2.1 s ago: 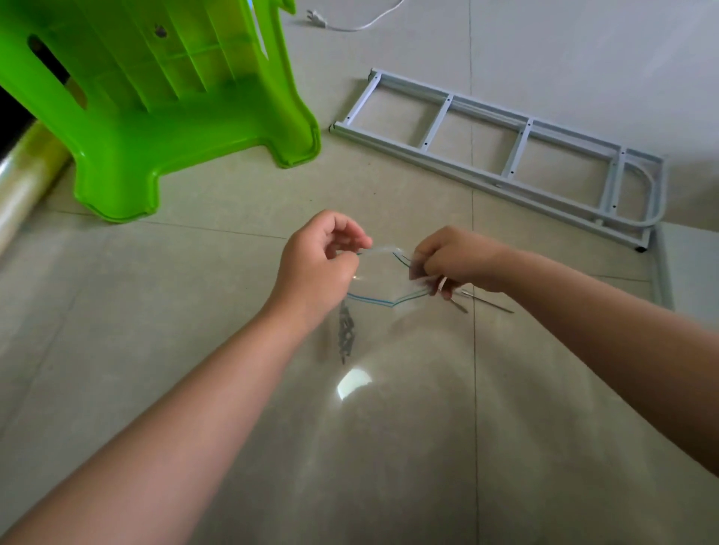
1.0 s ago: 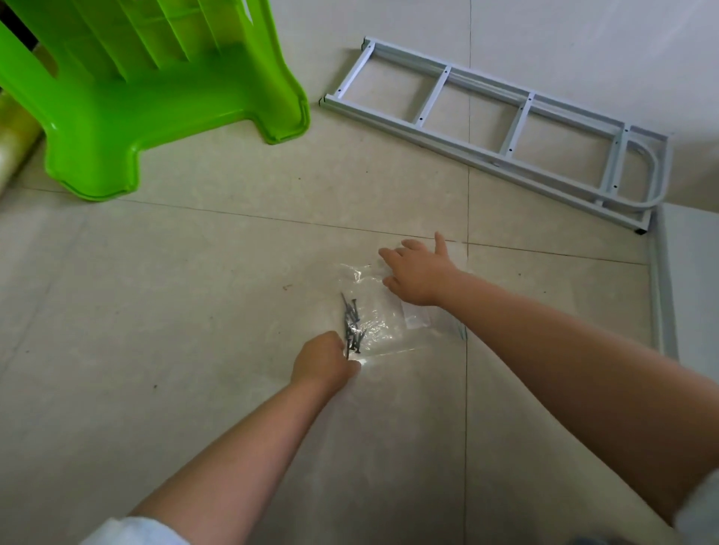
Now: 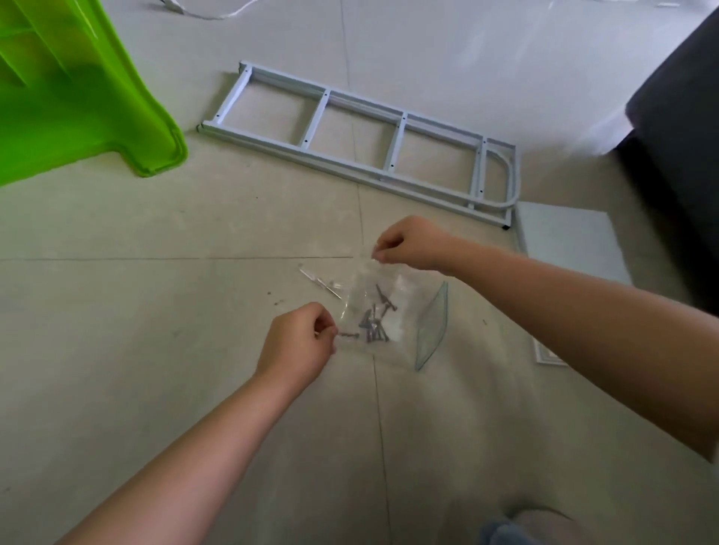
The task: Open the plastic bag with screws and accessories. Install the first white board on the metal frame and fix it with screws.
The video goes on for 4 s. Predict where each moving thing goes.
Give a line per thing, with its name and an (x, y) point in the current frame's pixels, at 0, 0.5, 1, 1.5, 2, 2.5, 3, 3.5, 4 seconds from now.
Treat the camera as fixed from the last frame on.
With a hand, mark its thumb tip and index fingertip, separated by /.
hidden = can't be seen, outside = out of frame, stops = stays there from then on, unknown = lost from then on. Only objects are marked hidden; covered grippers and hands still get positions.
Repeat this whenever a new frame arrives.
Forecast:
clear plastic zip bag: (395, 315) (423, 287) (450, 271) (399, 257) (542, 349) (611, 433) hidden hidden hidden
bunch of black screws: (374, 319) (444, 304) (447, 301) (430, 304) stops
left hand: (326, 328)/(333, 333) (391, 279)/(401, 286) (398, 261)/(417, 262) (365, 290)/(362, 282) (450, 309)/(441, 300) (476, 363)/(466, 348) (245, 263)/(248, 255) (70, 216)/(81, 212) (182, 247)/(182, 244)
right hand: (373, 254)/(368, 251) (426, 229)/(414, 220) (489, 234)/(491, 226) (441, 212)/(445, 217) (577, 324)/(573, 323) (594, 358)/(581, 347) (321, 243)/(312, 240) (176, 158)/(172, 155) (306, 172)/(319, 158)

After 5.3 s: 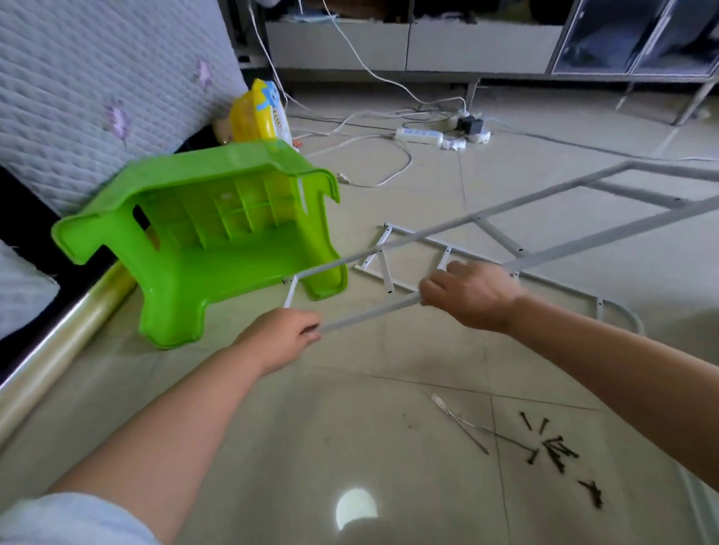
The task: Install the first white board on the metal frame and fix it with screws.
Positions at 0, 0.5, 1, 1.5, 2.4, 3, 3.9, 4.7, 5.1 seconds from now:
white ladder-shaped metal frame: (500, 238) (293, 214) (207, 277) (223, 316) (246, 314) stops
white rectangular board: outside outside outside outside outside outside outside outside (693, 359)
left hand: (319, 327)/(307, 335) (206, 430)/(190, 412) (223, 419)/(220, 418) (182, 430)/(173, 415) (252, 432)/(250, 414) (417, 434)/(424, 422) (444, 458)/(428, 427) (482, 458)/(485, 441) (471, 430)/(476, 407)
right hand: (430, 290)/(439, 292) (307, 278)/(301, 275) (268, 306)/(281, 310) (324, 350)/(303, 342) (355, 338)/(331, 318) (533, 426)/(521, 420) (581, 416)/(580, 417) (691, 479)/(716, 463) outside

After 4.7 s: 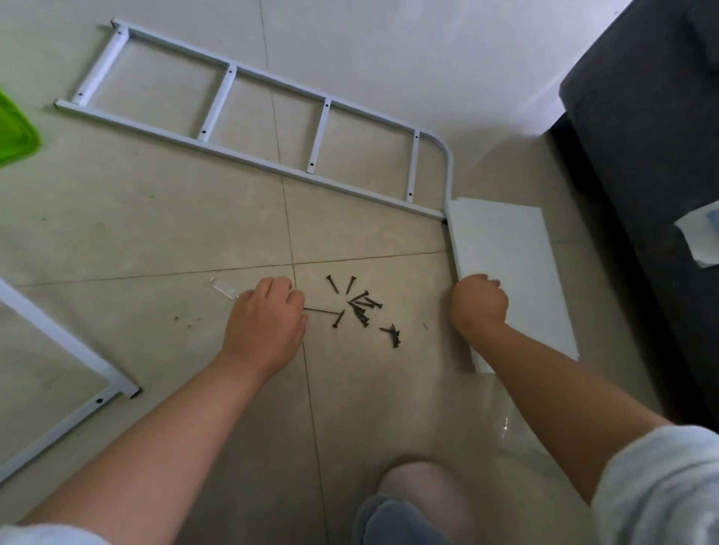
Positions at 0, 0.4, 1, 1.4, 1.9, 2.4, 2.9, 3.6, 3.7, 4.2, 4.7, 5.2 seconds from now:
white ladder-shaped metal frame: (45, 371) (45, 371) (45, 371) (45, 371) (45, 371) outside hidden hidden hidden hidden hidden hidden
white rectangular board: (511, 275) (483, 183) hidden hidden outside outside hidden hidden hidden hidden hidden hidden
left hand: (283, 338)/(281, 321) (255, 317)/(254, 289) outside outside outside outside outside unknown
right hand: (471, 297)/(491, 278) (502, 190)/(505, 172) (80, 70)/(87, 60) outside (84, 145)/(78, 105) (70, 59)/(44, 40) outside outside outside outside outside outside

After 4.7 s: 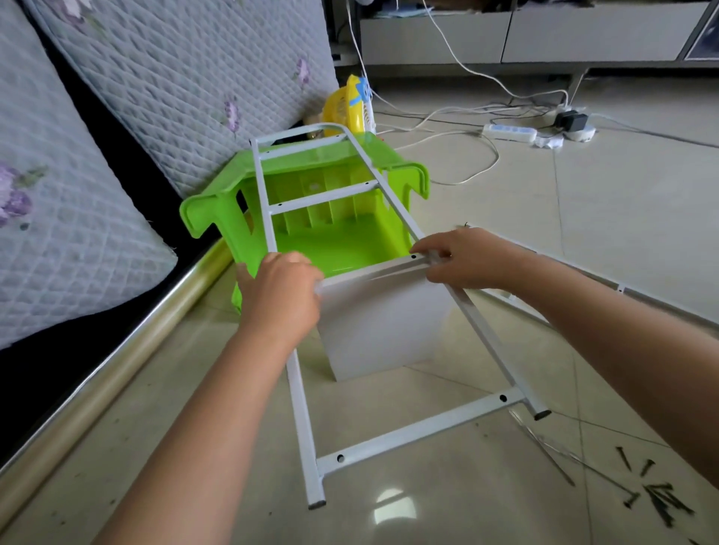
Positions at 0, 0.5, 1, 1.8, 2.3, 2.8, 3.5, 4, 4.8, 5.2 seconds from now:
white ladder-shaped metal frame: (337, 233) (344, 231) (350, 232) (318, 239) (326, 244) (322, 239) (324, 236) (328, 241) (331, 238) (330, 235)
white rectangular board: (382, 318) (382, 319) (377, 320) (344, 338) (347, 352) (345, 335) (344, 331) (344, 336) (351, 331) (363, 333)
left hand: (309, 289)/(315, 278) (315, 292)/(299, 288) (318, 289)/(311, 284) (276, 298)/(251, 305) (291, 299)/(277, 292) (287, 292)/(277, 285) (287, 289)/(264, 300) (285, 296)/(251, 301) (294, 284)/(291, 279) (339, 274)/(334, 277)
right hand: (423, 266)/(402, 242) (433, 256)/(416, 235) (432, 259)/(427, 248) (396, 271)/(397, 254) (398, 278)/(400, 264) (396, 270)/(395, 255) (396, 261)/(396, 248) (409, 264)/(407, 263) (410, 264)/(399, 258) (443, 265)/(411, 250)

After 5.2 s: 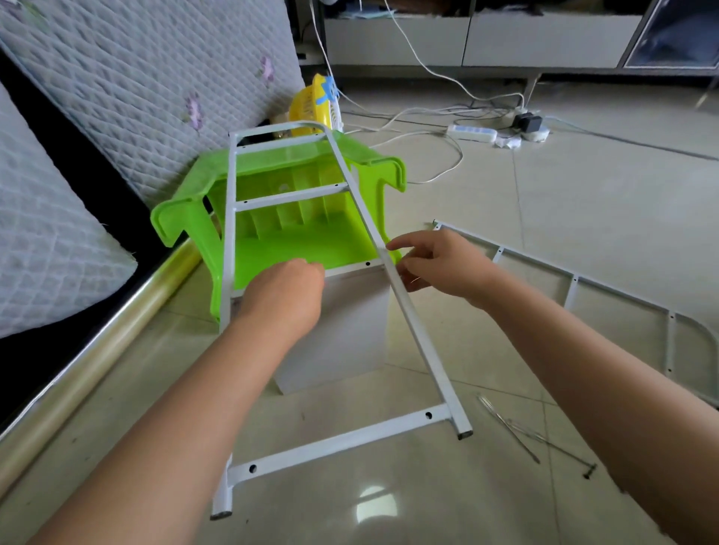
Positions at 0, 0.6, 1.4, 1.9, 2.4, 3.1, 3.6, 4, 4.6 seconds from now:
white rectangular board: (337, 331) (301, 319) (293, 325) (291, 318) (344, 346) (329, 333) (321, 331) stops
single black screw: (590, 471) (590, 471) hidden hidden (455, 242) (382, 248) (376, 254) (370, 257) (368, 261)
left hand: (311, 273)/(307, 276) (415, 255)/(384, 236) (394, 268)/(387, 233) (393, 266)/(383, 237) (348, 273)/(353, 245) (282, 282)/(303, 273) (278, 279)/(287, 260) (271, 276)/(287, 252) (263, 285)/(275, 292)
right hand: (413, 261)/(382, 247) (513, 367)/(503, 369) (598, 476)/(593, 470) (581, 429)/(583, 425) (462, 249)/(459, 241) (401, 238)/(387, 239) (390, 234)/(379, 235) (382, 239)/(376, 246) (373, 242)/(369, 249)

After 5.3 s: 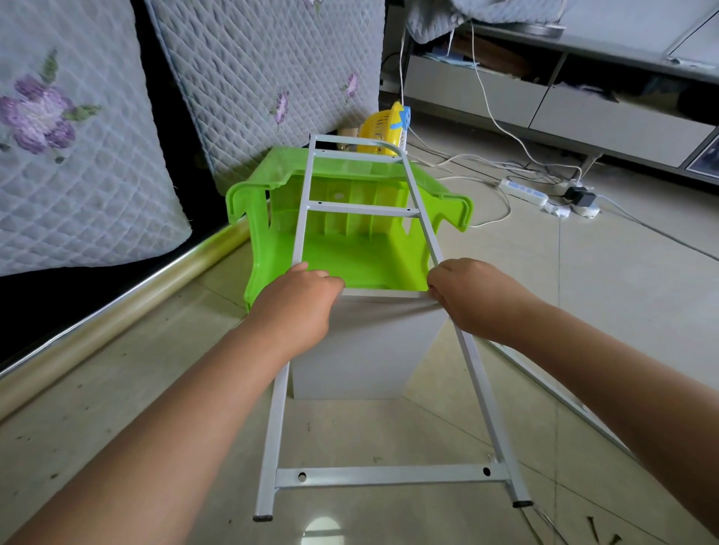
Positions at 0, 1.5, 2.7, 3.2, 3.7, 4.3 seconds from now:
white rectangular board: (362, 346) (327, 325) (387, 372) (383, 362) stops
clear-handled screwdriver: (550, 525) (550, 525) (550, 306) (484, 276) (482, 270) (467, 262)
left hand: (320, 283)/(333, 292) (468, 310)/(452, 302) (413, 308)/(399, 266) (385, 317)/(379, 273) stops
right hand: (437, 279)/(431, 278) (620, 484)/(613, 500) (561, 284)/(558, 291) (494, 252)/(496, 259) (499, 240)/(505, 251) (470, 234)/(474, 233)

